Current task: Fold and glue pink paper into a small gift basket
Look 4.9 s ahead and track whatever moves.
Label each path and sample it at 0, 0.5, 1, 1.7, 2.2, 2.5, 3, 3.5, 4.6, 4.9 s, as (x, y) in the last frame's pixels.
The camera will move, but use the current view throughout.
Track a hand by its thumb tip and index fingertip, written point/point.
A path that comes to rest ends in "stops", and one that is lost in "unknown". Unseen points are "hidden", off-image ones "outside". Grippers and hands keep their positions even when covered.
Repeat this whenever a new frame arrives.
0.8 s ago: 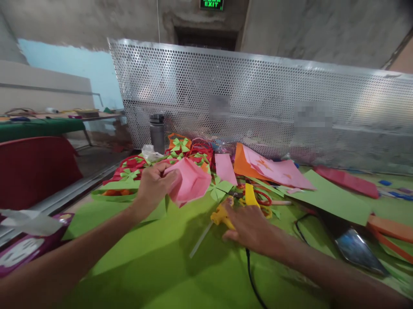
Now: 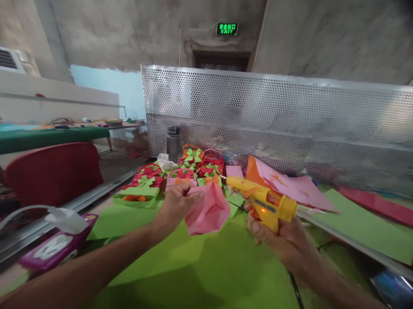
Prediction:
pink folded paper basket: (208, 209) (208, 218) (208, 218) (207, 217) (206, 217) (206, 217) (206, 218) (206, 218) (204, 200) (212, 218)
yellow hot glue gun: (263, 201) (246, 220) (245, 221) (244, 222) (243, 223) (243, 224) (242, 225) (241, 225) (243, 220) (244, 222)
left hand: (202, 194)/(196, 198) (208, 196)/(201, 200) (208, 197)/(202, 203) (207, 198)/(203, 203) (205, 197)/(202, 203) (205, 197)/(203, 203) (205, 197)/(203, 203) (205, 197)/(201, 203) (196, 185)/(193, 184) (206, 197)/(202, 197)
right hand: (250, 222)/(246, 217) (242, 234)/(243, 236) stops

